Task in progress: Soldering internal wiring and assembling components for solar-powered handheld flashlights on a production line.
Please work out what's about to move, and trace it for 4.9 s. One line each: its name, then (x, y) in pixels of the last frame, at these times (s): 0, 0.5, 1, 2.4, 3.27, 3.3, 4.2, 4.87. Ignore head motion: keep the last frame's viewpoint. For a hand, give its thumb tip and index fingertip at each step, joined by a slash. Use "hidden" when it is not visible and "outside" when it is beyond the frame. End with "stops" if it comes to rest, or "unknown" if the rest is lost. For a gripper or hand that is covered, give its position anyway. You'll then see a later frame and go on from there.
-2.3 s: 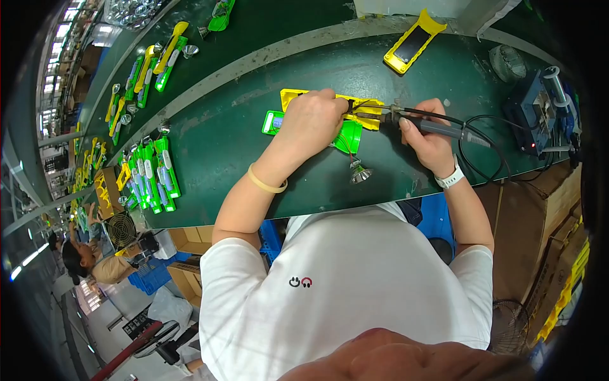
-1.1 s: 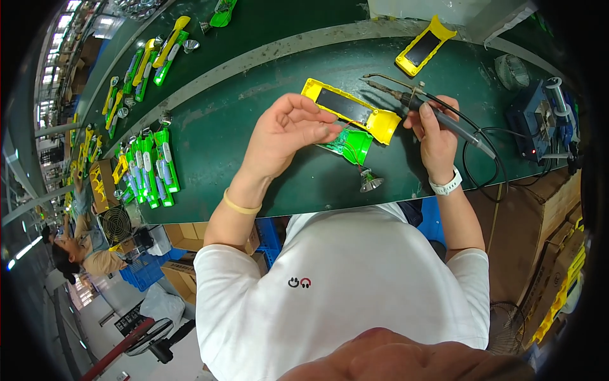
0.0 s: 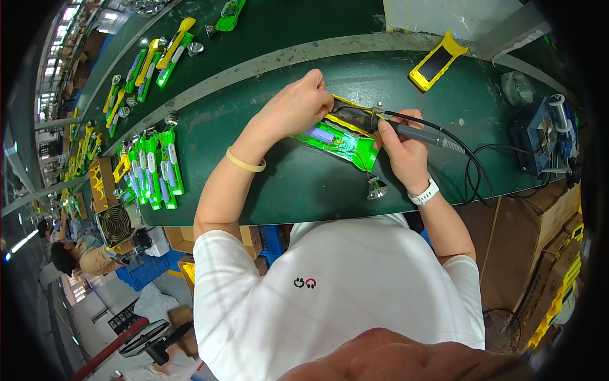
soldering iron: (400, 128) (443, 79) (481, 115) (476, 151) (477, 132) (478, 137) (439, 158) (433, 162)
yellow solar flashlight shell: (350, 115) (369, 126) (365, 124) outside stops
yellow solar flashlight shell: (437, 62) (397, 82) (406, 97) (416, 119) (332, 110) stops
green flashlight body with reflector: (230, 13) (230, 13) (230, 13) (224, 24) (342, 141) (342, 141) (352, 141) (353, 140)
left hand: (323, 111)/(326, 109) (322, 111)/(324, 109) (327, 94)/(331, 86) (214, 17)/(232, 8) (303, 181)/(289, 159) (298, 174)/(281, 147) (342, 155)/(355, 149) (343, 157)/(358, 148)
right hand: (383, 124)/(393, 119) (440, 71)/(441, 61) (483, 117)/(476, 102) (483, 156)/(478, 140) (484, 132)/(472, 119) (490, 139)/(477, 125) (436, 155)/(441, 148) (416, 159)/(428, 153)

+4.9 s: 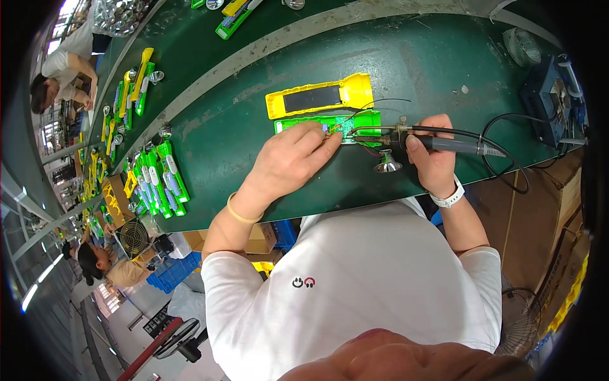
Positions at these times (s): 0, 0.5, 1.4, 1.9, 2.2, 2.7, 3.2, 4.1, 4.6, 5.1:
soldering iron: (426, 142) (431, 142) (441, 87) (410, 64) (430, 103) (417, 130) (415, 135) (412, 106) (391, 119) (367, 125)
yellow solar flashlight shell: (319, 97) (319, 97) (319, 97) (319, 97) (322, 108) (325, 112) (325, 110) (336, 113) stops
green flashlight body with reflector: (331, 129) (333, 129) (340, 129) (324, 133) (305, 139) (305, 141) (305, 140) (301, 147) stops
left hand: (322, 149)/(335, 138) (322, 149)/(338, 136) (354, 143)/(350, 103) (353, 127)/(353, 123) (328, 123)/(329, 118) (326, 123)/(328, 118) (326, 122)/(328, 116) (307, 140)/(303, 129) (287, 123)/(285, 122) (291, 118)/(291, 114)
right hand: (406, 141)/(420, 132) (417, 141)/(427, 131) (462, 87)/(428, 68) (410, 56)/(393, 48) (436, 103)/(426, 91) (398, 127)/(411, 123) (396, 134)/(412, 125) (400, 98)/(400, 90) (374, 115)/(386, 108) (352, 125)/(368, 119)

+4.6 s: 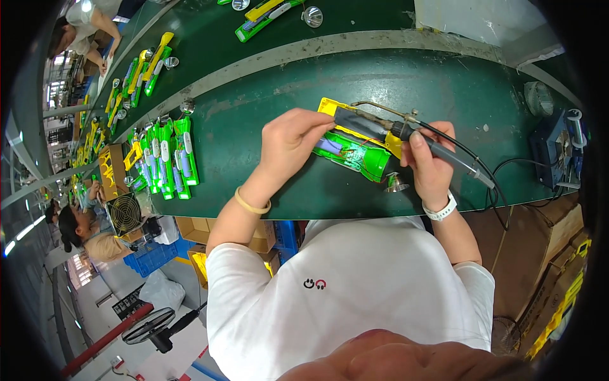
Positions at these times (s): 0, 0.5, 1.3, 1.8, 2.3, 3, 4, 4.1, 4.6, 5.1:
soldering iron: (426, 143) (400, 144) (401, 143) (399, 140) (445, 145) (472, 159) (482, 152) (481, 152) (482, 158) (479, 149)
yellow solar flashlight shell: (362, 127) (354, 125) (353, 119) (353, 118) (369, 126) (369, 124) (363, 152) (361, 144) outside outside
green flashlight body with reflector: (348, 154) (348, 154) (348, 154) (348, 154) (348, 154) (348, 154) (343, 167) (345, 158) (326, 8) (326, 8)
left hand: (328, 126)/(327, 124) (327, 122)/(328, 118) (328, 117)/(326, 115) (328, 114)/(327, 113) (329, 114)/(327, 112) (327, 112)/(326, 108) (325, 164)/(334, 137) (326, 151)/(330, 124) (327, 1)/outside outside
right hand: (413, 136)/(423, 132) (387, 141)/(401, 138) (386, 140)/(400, 136) (383, 139)/(396, 133) (433, 138)/(441, 136) (475, 152)/(475, 147) (485, 148)/(483, 143) (486, 149)/(483, 144) (484, 152)/(482, 148) (490, 153)/(484, 152)

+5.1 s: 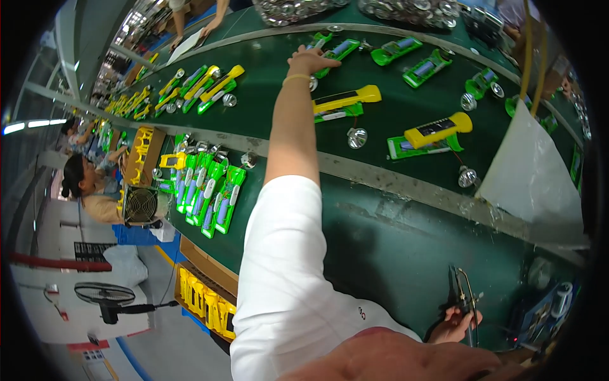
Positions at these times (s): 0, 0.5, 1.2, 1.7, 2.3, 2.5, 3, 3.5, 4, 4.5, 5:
soldering iron: (468, 307) (471, 305) (472, 310) (473, 307) (479, 289) (482, 289) (484, 286) (484, 293) (473, 304) hidden hidden
green flashlight body with reflector: (316, 45) (279, 64) (293, 208) stops
green flashlight body with reflector: (338, 54) (293, 77) (316, 272) (308, 276) (297, 239) stops
shallow cardboard box: (207, 301) (207, 301) (207, 301) (207, 301) (207, 301) (207, 301) (213, 309) (208, 314) (181, 333) (468, 218) hidden
batch of yellow solar flashlight shells: (207, 303) (207, 303) (207, 303) (207, 303) (207, 303) (207, 303) (217, 306) (215, 304) (180, 313) (465, 178) (525, 223)
left hand: (340, 67)/(319, 54) (289, 103)/(277, 89) (301, 267)/(315, 257) (312, 285)/(298, 262) (268, 279)/(254, 269) (182, 300)/(175, 302) (200, 311)/(206, 306) (194, 313)/(196, 306) (148, 330)/(150, 316) (392, 174)/(395, 136) (555, 190)/(557, 112)
right hand: (474, 314)/(471, 309) (476, 308)/(474, 305) (476, 310)/(474, 303) (478, 309)/(476, 304) (487, 299)/(475, 296) (490, 297)/(476, 296) (492, 294)/(481, 292) (491, 297)/(480, 295) (479, 305)/(474, 303) unknown

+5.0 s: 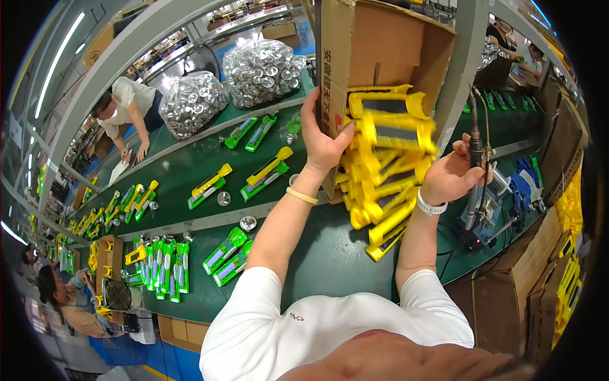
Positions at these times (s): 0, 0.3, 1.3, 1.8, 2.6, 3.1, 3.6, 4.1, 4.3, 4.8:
soldering iron: (476, 157) (521, 182) (513, 193) (507, 190) (496, 185) (442, 259) (446, 249) (450, 251) (446, 251) (430, 269)
shallow cardboard box: (383, 90) (401, 77) (265, 63) (98, 278) outside stops
batch of yellow solar flashlight shells: (385, 167) (384, 201) (384, 201) (384, 201) (384, 201) (385, 198) (384, 200) stops
yellow solar flashlight shell: hidden hidden hidden hidden hidden hidden (384, 262) (368, 266) (360, 268) (352, 284)
yellow solar flashlight shell: hidden hidden hidden hidden hidden hidden (379, 244) (372, 262) (388, 253) (383, 265)
left hand: (352, 126)/(317, 93) (362, 123)/(321, 85) (322, 109)/(253, 80) (55, 306)/(46, 297) (273, 299)/(267, 285) (345, 233)/(349, 199) (384, 145)/(383, 118) (345, 289)/(357, 275) (360, 314)/(377, 281) (349, 318)/(353, 316)
right hand: (483, 175)/(482, 160) (515, 222)/(508, 183) (514, 223)/(512, 189) unknown

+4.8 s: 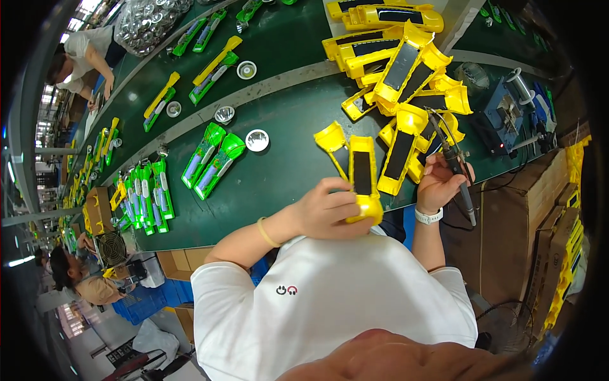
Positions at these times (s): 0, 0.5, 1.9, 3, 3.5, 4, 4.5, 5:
soldering iron: (455, 167) (451, 165) (472, 177) (472, 174) (438, 187) (381, 158) (448, 168) (467, 185)
green flashlight body with reflector: (219, 166) (219, 166) (219, 166) (219, 166) (216, 163) (304, 169) stops
yellow solar flashlight shell: (338, 154) (338, 154) (294, 63) hidden hidden hidden hidden hidden
yellow solar flashlight shell: (363, 177) (235, 164) (315, 69) hidden hidden hidden hidden hidden
yellow solar flashlight shell: (402, 150) (402, 150) (402, 150) (423, 29) (401, 38) (401, 38) (401, 38) (407, 35)
left hand: (362, 222)/(367, 220) (202, 124)/(193, 118) (302, 117)/(298, 109) (404, 55)/(419, 34) (227, 173)/(204, 157) (262, 178)/(248, 150) (249, 156)/(240, 134) (394, 63)/(381, 47)
right hand: (466, 183)/(457, 159) (459, 182)/(452, 160) (480, 200)/(475, 176) (481, 196)/(477, 172) (440, 191)/(441, 179) (387, 160)/(391, 151) (457, 181)/(457, 166) (474, 199)/(476, 183)

